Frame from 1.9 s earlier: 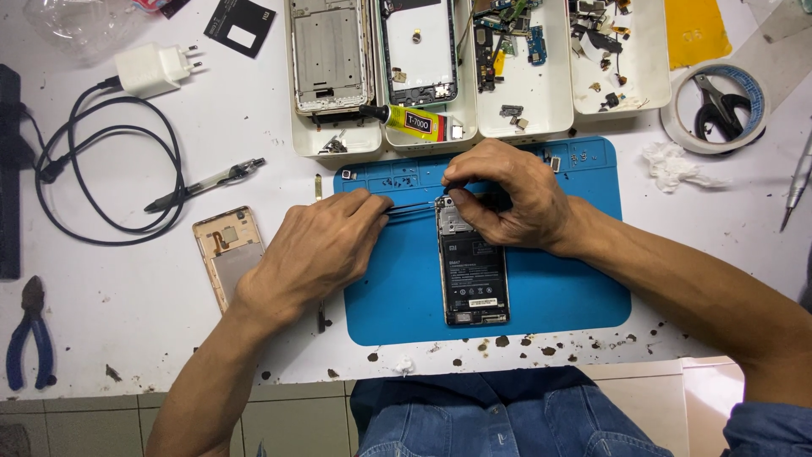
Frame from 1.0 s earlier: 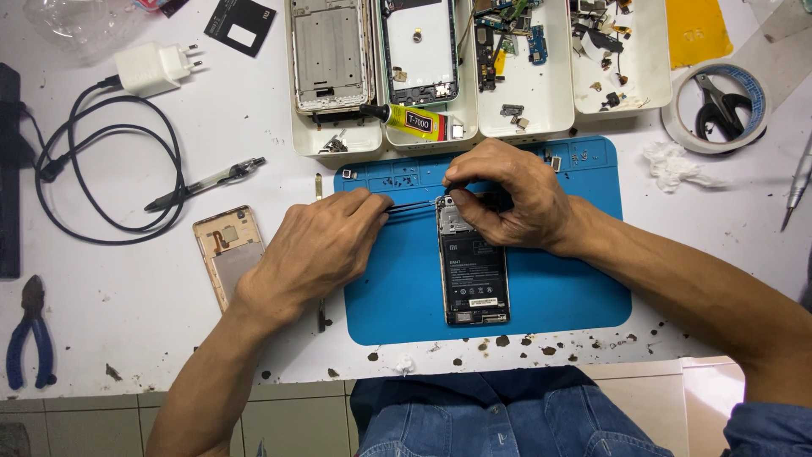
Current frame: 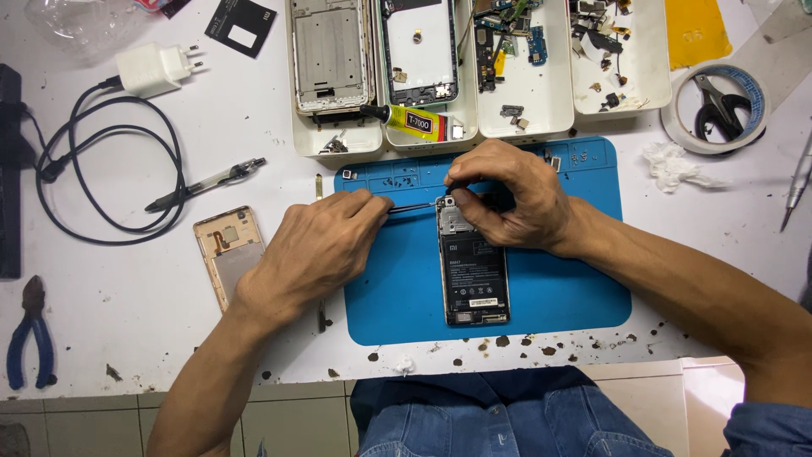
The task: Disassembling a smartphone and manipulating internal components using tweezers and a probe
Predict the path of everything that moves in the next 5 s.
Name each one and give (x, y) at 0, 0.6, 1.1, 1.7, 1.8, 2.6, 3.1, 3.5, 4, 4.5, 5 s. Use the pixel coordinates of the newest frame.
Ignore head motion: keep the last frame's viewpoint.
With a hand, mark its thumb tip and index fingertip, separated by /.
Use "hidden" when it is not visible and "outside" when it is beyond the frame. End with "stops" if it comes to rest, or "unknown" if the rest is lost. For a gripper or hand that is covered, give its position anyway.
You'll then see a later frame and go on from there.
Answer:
black tweezers: (395, 209) (328, 174) (332, 175) (380, 234) (394, 248) (386, 255) stops
thin black-handled screwdriver probe: (459, 184) (465, 169) (467, 168) (560, 131) (555, 134) (535, 161) (520, 180) (520, 181) (517, 183) (515, 184) (539, 204)
left hand: (379, 209)/(381, 218) (311, 177)/(309, 187) (316, 176)/(317, 182) (344, 232)/(378, 223) (363, 244)/(398, 240) (457, 236)/(464, 195) (476, 242)/(480, 181) (489, 241)/(481, 182) (488, 241)/(478, 181) (488, 243)/(479, 182) (495, 254)/(478, 177)
right hand: (452, 187)/(448, 169) (473, 164)/(476, 138) (472, 166)/(475, 139) (568, 119)/(573, 88) (552, 133)/(554, 106) (554, 159)/(556, 151) (527, 185)/(522, 179) (520, 184)/(516, 178) (525, 191)/(520, 181) (521, 190)/(518, 180) (560, 210)/(559, 208)

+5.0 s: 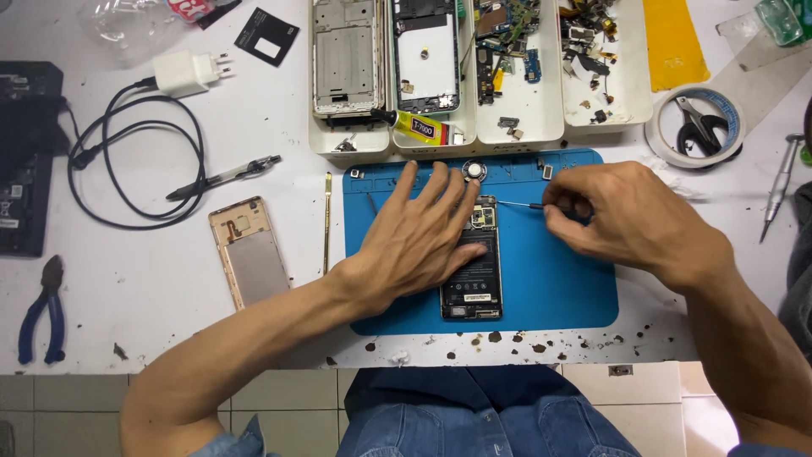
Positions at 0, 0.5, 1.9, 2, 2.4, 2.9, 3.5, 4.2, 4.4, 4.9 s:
thin black-handled screwdriver probe: (532, 206) (527, 214) (527, 214) (527, 214) (527, 214) (527, 214) (527, 214) (539, 214) (543, 218) (524, 189)
left hand: (489, 250)/(475, 178) (573, 295)/(551, 318) (359, 345)/(358, 332) (386, 350)/(384, 338) (340, 354)/(335, 354) (238, 365)/(233, 354) (235, 342)/(210, 331) (314, 279)/(299, 265) (388, 246)/(383, 241) (477, 219)/(477, 178)
right hand: (550, 212)/(550, 210) (377, 386)/(323, 324) (548, 225)/(537, 195) (546, 224)/(538, 191) (509, 272)/(489, 255) (523, 262)/(509, 242) (557, 228)/(547, 193) (557, 227)/(549, 214) (559, 226)/(556, 220) (530, 193)/(532, 186)

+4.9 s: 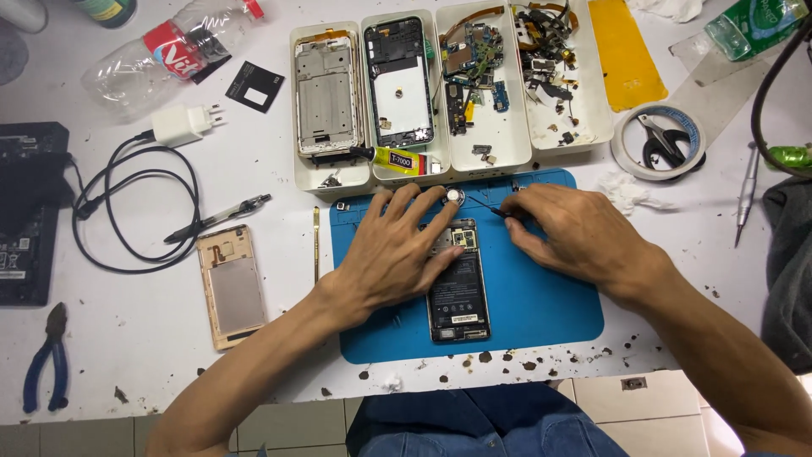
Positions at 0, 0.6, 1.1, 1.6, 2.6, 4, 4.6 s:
thin black-handled screwdriver probe: (500, 212) (482, 209) (481, 210) (483, 208) (485, 209) (493, 213) (491, 212)
clear plastic bottle with red label: (167, 57) (167, 57) (167, 57) (167, 57) (167, 57) (22, 68) (34, 85)
left hand: (457, 244)/(453, 205) (460, 252)/(454, 206) (462, 254)/(454, 209) (462, 254)/(454, 209) (462, 254)/(454, 209) (31, 59)/(2, 75) (37, 71)/(44, 102)
right hand: (505, 216)/(506, 209) (484, 216)/(481, 207) (485, 216)/(479, 205) (492, 217)/(484, 200) (493, 216)/(486, 200) (491, 230)/(484, 203) (491, 229)/(484, 202)

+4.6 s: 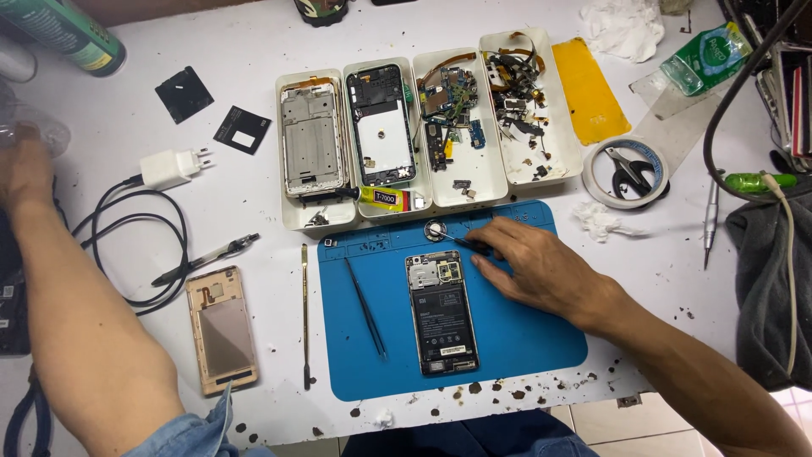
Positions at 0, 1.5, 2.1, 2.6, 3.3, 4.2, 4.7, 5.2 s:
left hand: (22, 117)/(28, 147) (460, 323)/(450, 263) stops
right hand: (473, 262)/(465, 235) (474, 256)/(463, 234) (473, 251)/(468, 232) (471, 251)/(465, 236) (471, 250)/(466, 236) (474, 251)/(468, 238) (477, 247)/(468, 240) (490, 246)/(475, 226)

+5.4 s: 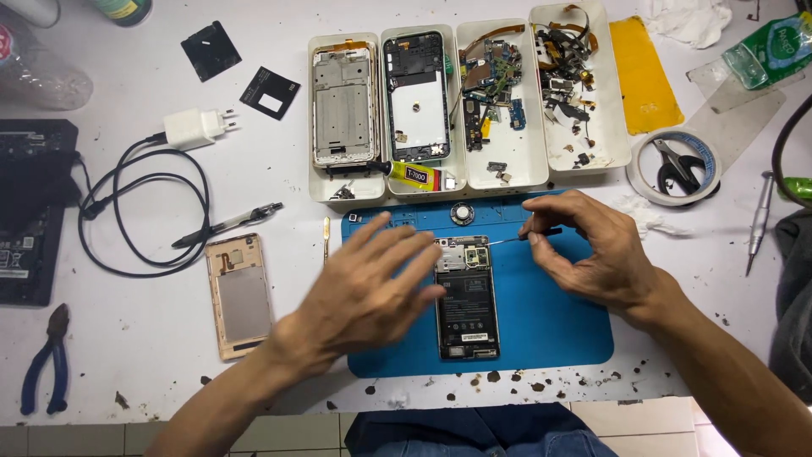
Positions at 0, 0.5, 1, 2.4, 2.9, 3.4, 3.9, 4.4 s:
thin black-handled screwdriver probe: (527, 236) (505, 240) (503, 242) (506, 246) (507, 244) (513, 243) (512, 243) (536, 235)
black and silver pen: (228, 225) (228, 225) (246, 192) (296, 82) hidden hidden hidden hidden
white charger with black cable: (194, 128) (194, 128) (194, 128) (194, 128) (205, 124) (177, 136) (178, 135) (137, 102)
left hand: (438, 285)/(439, 250) (253, 233)/(256, 194) (223, 199)/(237, 185) (290, 97)/(289, 84) (209, 141)/(211, 95) (128, 175)/(132, 138) (199, 192)/(193, 155) (134, 152)/(116, 131)
right hand: (529, 231)/(521, 206) (511, 259)/(500, 228) (513, 259)/(496, 227) (515, 252)/(500, 229) (516, 256)/(500, 230) (518, 258)/(499, 229) (520, 257)/(501, 230) (523, 244)/(519, 222)

